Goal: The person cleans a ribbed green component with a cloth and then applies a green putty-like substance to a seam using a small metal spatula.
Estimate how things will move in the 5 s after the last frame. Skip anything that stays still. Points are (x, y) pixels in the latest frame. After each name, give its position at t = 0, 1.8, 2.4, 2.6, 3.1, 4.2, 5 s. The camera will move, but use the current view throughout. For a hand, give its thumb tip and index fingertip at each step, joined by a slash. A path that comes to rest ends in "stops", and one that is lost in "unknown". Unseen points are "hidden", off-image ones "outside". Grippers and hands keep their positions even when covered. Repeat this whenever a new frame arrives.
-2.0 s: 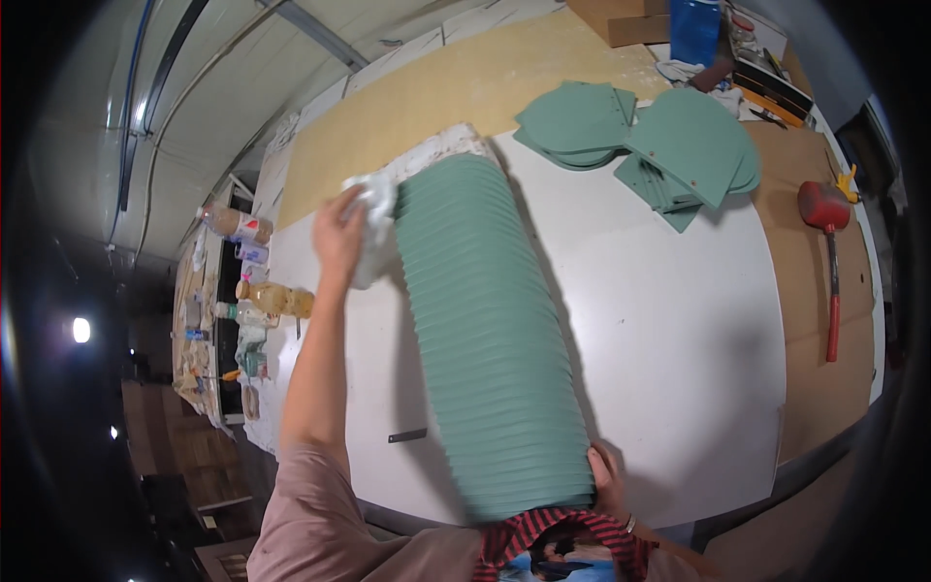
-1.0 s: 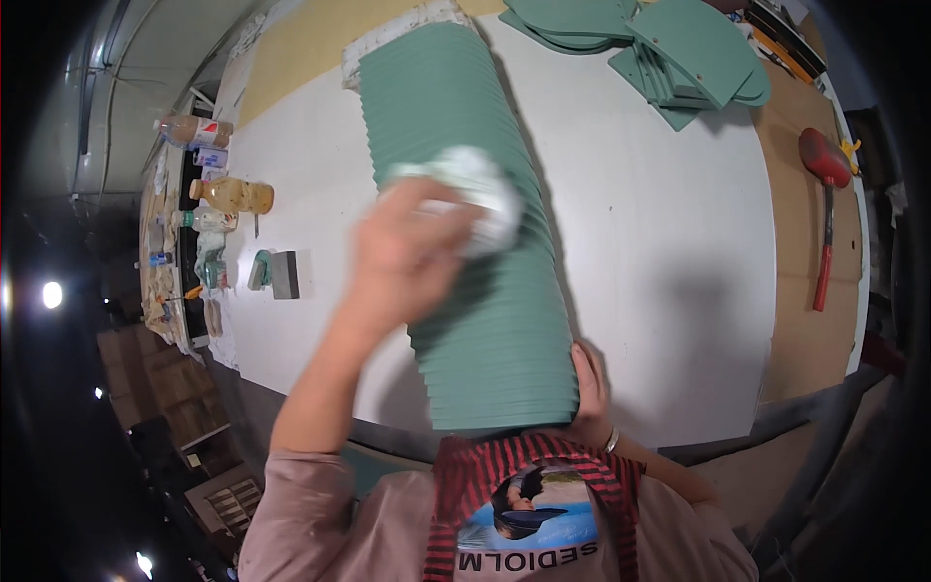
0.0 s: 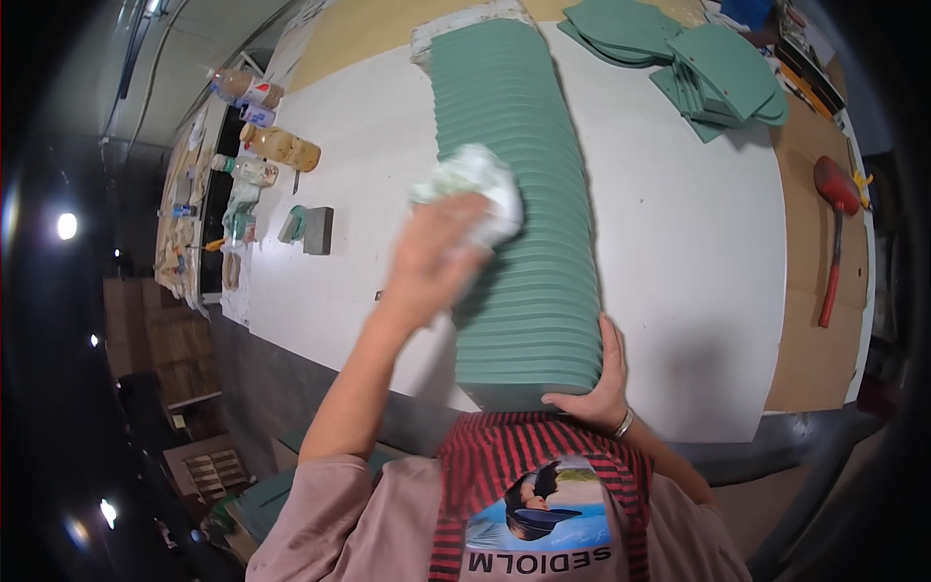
ribbed green component: (524, 204) (529, 195) (533, 201) (530, 201) (528, 208) (607, 183) (625, 183)
stained white cloth: (474, 196) (446, 125) (401, 171) stops
left hand: (443, 241)/(459, 213) (430, 109)/(425, 94) (391, 140)/(386, 129) (369, 198)/(358, 177) (354, 349)/(353, 340) (240, 234)/(234, 228) (282, 231)/(275, 226)
right hand: (547, 396)/(603, 316) (575, 390)/(614, 342) (598, 379)/(609, 352) (569, 392)/(609, 342) (558, 388)/(621, 306) (650, 388)/(674, 338) (660, 401)/(680, 354)

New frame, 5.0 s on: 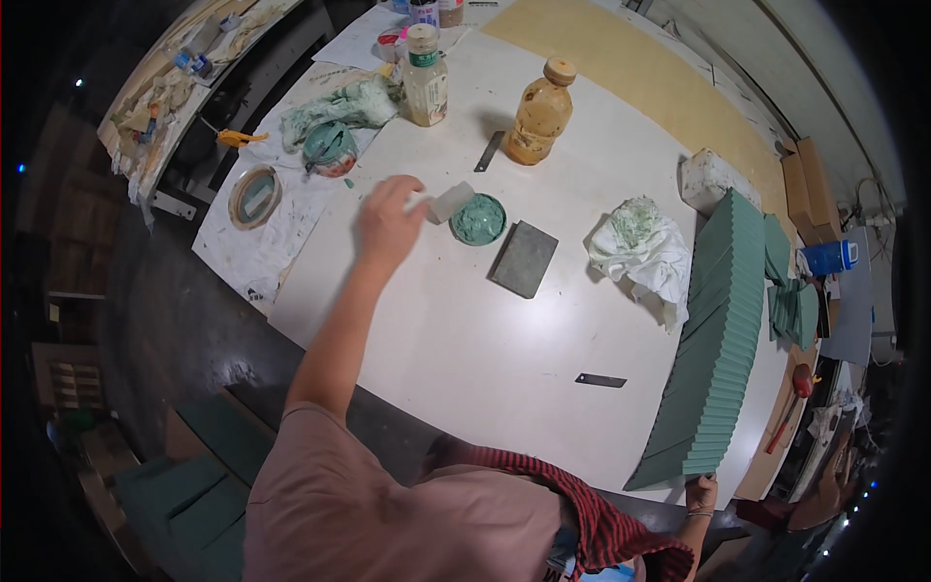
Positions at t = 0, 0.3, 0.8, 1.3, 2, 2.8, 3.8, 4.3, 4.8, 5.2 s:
small metal spatula: (329, 145) (329, 147) (319, 150) (435, 222) (459, 228) (444, 218) (446, 224) stops
left hand: (420, 202)/(417, 190) (318, 160)/(313, 147) (309, 160)/(310, 156) (416, 225)/(422, 224) (436, 246)/(445, 230) (425, 223)/(430, 223) (423, 228)/(427, 230) stops

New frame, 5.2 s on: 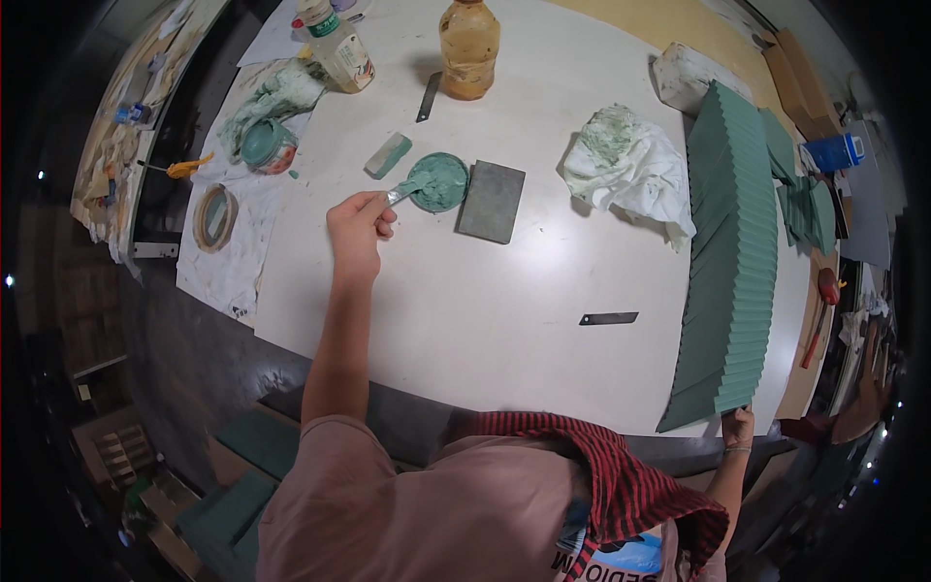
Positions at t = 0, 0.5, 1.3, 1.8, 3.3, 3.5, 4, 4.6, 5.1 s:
ribbed green component: (729, 250) (719, 264) (720, 288) (718, 297) (719, 298) (720, 292) (713, 278) stops
small metal spatula: (404, 191) (440, 189) (713, 300) (705, 337) (719, 354) (723, 348) (726, 310) (757, 304) (759, 303)
left hand: (385, 196)/(390, 198) (412, 190)/(424, 195) (710, 314)/(706, 298) (704, 339)/(699, 332) (720, 351)/(715, 348) (722, 345)/(717, 342) (723, 305)/(721, 303) (749, 290)/(762, 294) (753, 289)/(764, 294)
right hand: (735, 414)/(738, 384) (721, 407)/(726, 372) (706, 410)/(730, 356) (702, 411)/(731, 356) (702, 408)/(731, 354) (703, 410)/(729, 354) (699, 415)/(730, 358) stops

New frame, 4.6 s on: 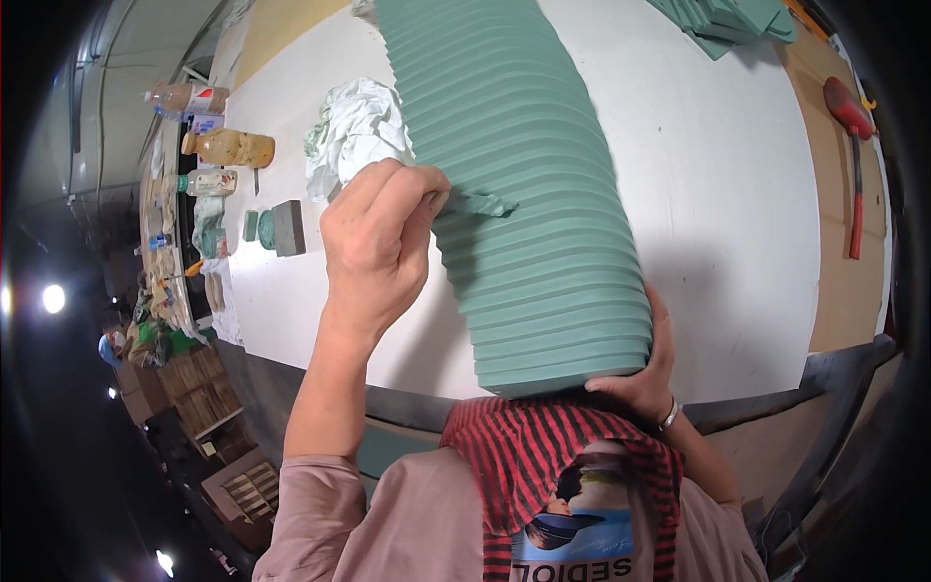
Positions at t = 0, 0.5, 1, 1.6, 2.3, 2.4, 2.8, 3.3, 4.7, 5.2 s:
ribbed green component: (518, 175) (518, 175) (518, 176) (517, 175) (521, 169) (518, 171) (520, 168) (525, 173) (520, 150) (527, 142)
small metal spatula: (471, 202) (473, 198) (484, 207) (485, 207) (433, 190) (432, 209) (427, 214) (460, 227) (394, 168) (363, 132)
left hand: (417, 197)/(434, 191) (421, 192)/(439, 188) (427, 204)/(454, 194) (424, 210)/(453, 194) (374, 201)/(383, 189) (375, 212)/(378, 204) (380, 227)/(395, 207) (413, 233)/(422, 225) (368, 185)/(364, 165) (343, 146)/(345, 140)

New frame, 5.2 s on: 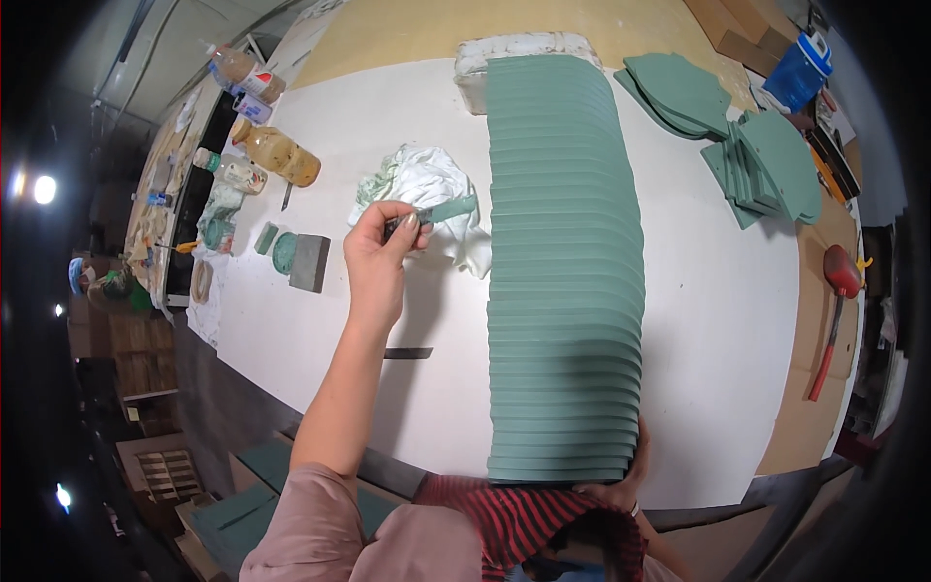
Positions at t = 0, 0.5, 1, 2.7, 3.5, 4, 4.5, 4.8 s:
ribbed green component: (566, 262) (581, 266) (590, 267) (593, 271) (587, 270) stops
small metal spatula: (438, 212) (450, 168) (459, 162) (466, 149) (470, 143) (476, 139) (478, 138) (482, 151)
left hand: (414, 218)/(417, 213) (425, 163)/(432, 159) (439, 150)/(443, 149) (442, 136)/(446, 135) (445, 130)/(454, 125) (452, 120)/(462, 119) (454, 120)/(466, 117) (462, 130)/(472, 128)
right hand: (566, 491)/(637, 415) (581, 487)/(643, 411) (586, 489)/(645, 417) (590, 493)/(643, 422) (583, 494)/(642, 423) stops

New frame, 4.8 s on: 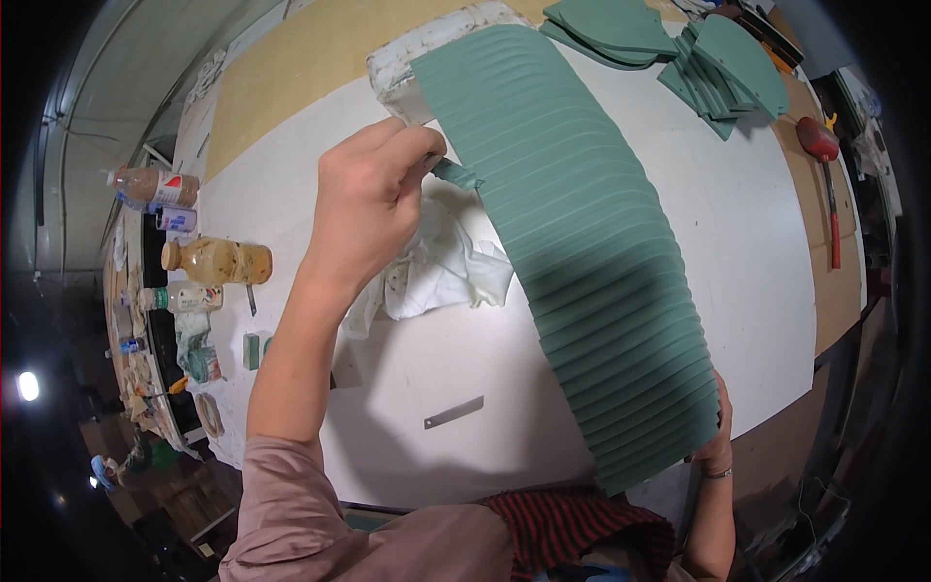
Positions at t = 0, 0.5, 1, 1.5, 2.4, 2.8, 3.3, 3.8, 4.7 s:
ribbed green component: (588, 246) (587, 247) (587, 248) (588, 249) (583, 251) (579, 249) (580, 252) (574, 252) (561, 258)
small metal spatula: (454, 175) (452, 171) (448, 178) (456, 178) (434, 165) (437, 158) (469, 169) (517, 134) (527, 116)
left hand: (419, 158)/(433, 152) (416, 154)/(430, 149) (411, 162)/(428, 154) (418, 160)/(431, 155) (398, 157)/(412, 147) (393, 155)/(409, 147) (428, 152)/(432, 145) (483, 108)/(486, 106) (493, 93)/(504, 91)
right hand: (676, 460)/(701, 366) (680, 439)/(700, 367) (677, 459)/(701, 364) stops

